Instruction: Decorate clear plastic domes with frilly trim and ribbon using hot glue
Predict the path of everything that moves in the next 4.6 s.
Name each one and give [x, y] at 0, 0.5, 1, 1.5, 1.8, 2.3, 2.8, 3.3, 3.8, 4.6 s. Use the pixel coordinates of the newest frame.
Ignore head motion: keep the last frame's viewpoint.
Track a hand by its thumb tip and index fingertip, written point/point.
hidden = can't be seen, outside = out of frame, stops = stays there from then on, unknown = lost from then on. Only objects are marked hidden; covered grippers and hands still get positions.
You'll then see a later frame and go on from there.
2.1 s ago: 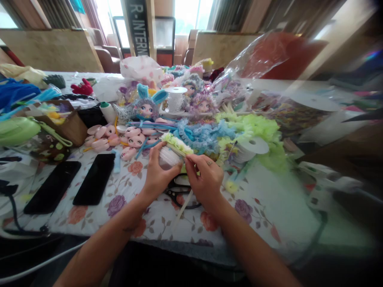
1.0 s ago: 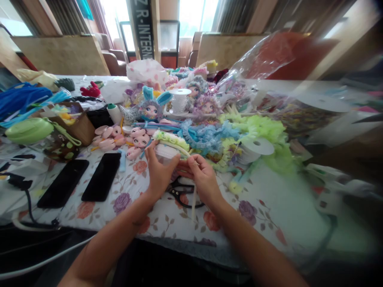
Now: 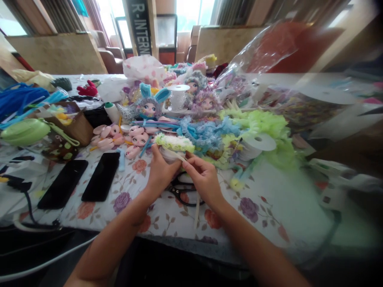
left hand: [180, 158]/[164, 147] [176, 153]/[160, 142] [167, 152]/[164, 145] [160, 148]/[161, 146] [162, 150]/[161, 147] [159, 145]/[160, 147] stops
right hand: [183, 161]/[184, 170] [182, 157]/[179, 161] [185, 155]/[186, 163] [184, 156]/[184, 163] [182, 154]/[183, 162] [181, 155]/[183, 163] [178, 157]/[178, 164] [185, 155]/[184, 161] stops

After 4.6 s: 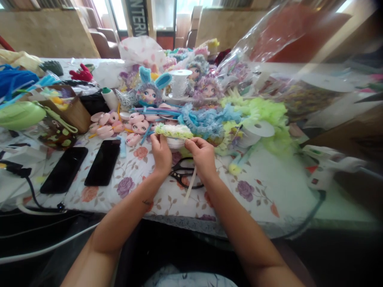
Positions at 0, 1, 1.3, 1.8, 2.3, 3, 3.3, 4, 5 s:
white dome with green frilly trim and ribbon: [174, 136] [176, 134] [179, 133] [182, 133] [181, 132] [181, 134] [181, 134] [181, 134] [176, 134]
left hand: [162, 131]/[162, 135] [163, 130]/[164, 134] [172, 130]/[170, 130] [177, 130]/[171, 128] [175, 130]/[169, 128] [175, 132]/[169, 131] [175, 131]/[169, 130] [181, 132]/[173, 128] [175, 131]/[169, 128]
right hand: [187, 139]/[187, 145] [187, 136]/[190, 143] [190, 136]/[193, 141] [193, 135]/[196, 143] [191, 137]/[193, 145] [192, 136]/[192, 145] [193, 136]/[192, 144] [192, 136]/[194, 145] [189, 139]/[187, 143]

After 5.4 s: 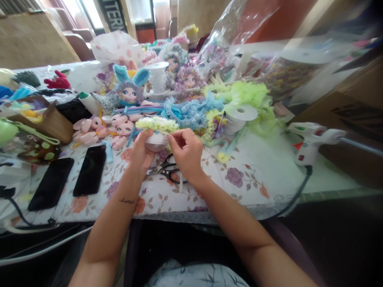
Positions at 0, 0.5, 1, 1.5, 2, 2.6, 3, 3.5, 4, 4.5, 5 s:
left hand: [153, 130]/[151, 128] [153, 131]/[154, 124] [149, 129]/[155, 123] [147, 127]/[156, 122] [148, 127]/[157, 123] [149, 128]/[155, 125] [149, 128]/[154, 126] [152, 129]/[155, 125] [152, 129]/[157, 127] [151, 129]/[158, 124] [149, 126]/[159, 124]
right hand: [169, 134]/[171, 140] [172, 131]/[175, 139] [173, 133]/[174, 140] [173, 132]/[175, 139] [173, 133]/[176, 140] [173, 133]/[177, 137] [172, 131]/[173, 135] [173, 131]/[176, 138] [173, 132]/[179, 138] [173, 134]/[183, 139] [175, 135]/[183, 139]

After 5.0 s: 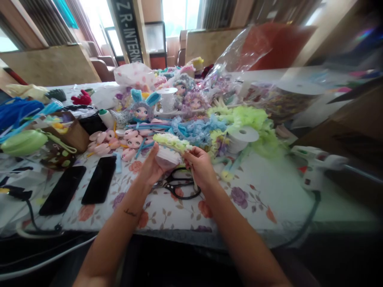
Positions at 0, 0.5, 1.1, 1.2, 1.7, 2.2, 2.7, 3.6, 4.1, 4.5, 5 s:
white dome with green frilly trim and ribbon: [170, 151] [170, 152] [172, 148] [172, 148] [173, 149] [185, 144] [187, 146] [185, 148] stops
left hand: [158, 142]/[167, 140] [160, 145]/[165, 143] [166, 152]/[166, 144] [168, 153]/[166, 144] [178, 156]/[167, 142] [188, 147]/[179, 139] [170, 138]/[174, 139] [171, 139]/[175, 137] [173, 139]/[177, 135] [174, 140]/[177, 137] [170, 139]/[176, 137]
right hand: [181, 152]/[188, 156] [179, 152]/[186, 153] [183, 152]/[183, 148] [183, 153]/[182, 149] [185, 152]/[181, 146] [198, 142]/[184, 142] [200, 144]/[186, 141] [197, 145]/[184, 142] stops

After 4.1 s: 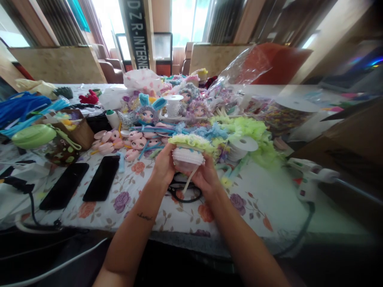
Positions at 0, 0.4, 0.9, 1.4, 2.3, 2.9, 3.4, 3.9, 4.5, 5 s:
white dome with green frilly trim and ribbon: [190, 152] [190, 152] [188, 152] [186, 152] [187, 152] [183, 151] [182, 153] [179, 154] [186, 153] [186, 152]
left hand: [178, 143]/[182, 140] [179, 144]/[182, 142] [175, 142]/[181, 141] [177, 145]/[180, 141] [187, 150]/[175, 143] [187, 153]/[162, 133] [187, 155]/[166, 135] [182, 155]/[176, 138] [173, 150]/[173, 151] [165, 160]/[159, 156]
right hand: [201, 150]/[188, 147] [201, 149]/[189, 146] [199, 149]/[189, 146] [196, 151]/[190, 148] [195, 150]/[192, 148] [190, 152]/[190, 148] [191, 152]/[191, 150] [188, 151]/[189, 152] [196, 149]/[191, 151] [197, 149]/[191, 150]

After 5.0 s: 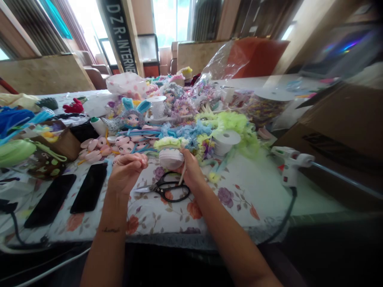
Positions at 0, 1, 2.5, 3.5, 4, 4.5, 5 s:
white dome with green frilly trim and ribbon: [171, 152] [172, 152] [161, 157] [159, 157] [161, 157] [163, 157] [165, 157]
left hand: [142, 162]/[138, 160] [155, 151]/[153, 150] [163, 161]/[160, 146] [163, 163]/[160, 148] [164, 162]/[164, 149] [160, 157]/[160, 146] [157, 156]/[160, 146]
right hand: [181, 147]/[176, 149] [181, 147]/[177, 149] [166, 157]/[169, 151] [165, 158]/[168, 153] [167, 156]/[170, 153] [171, 153]/[171, 153] [175, 151]/[170, 151]

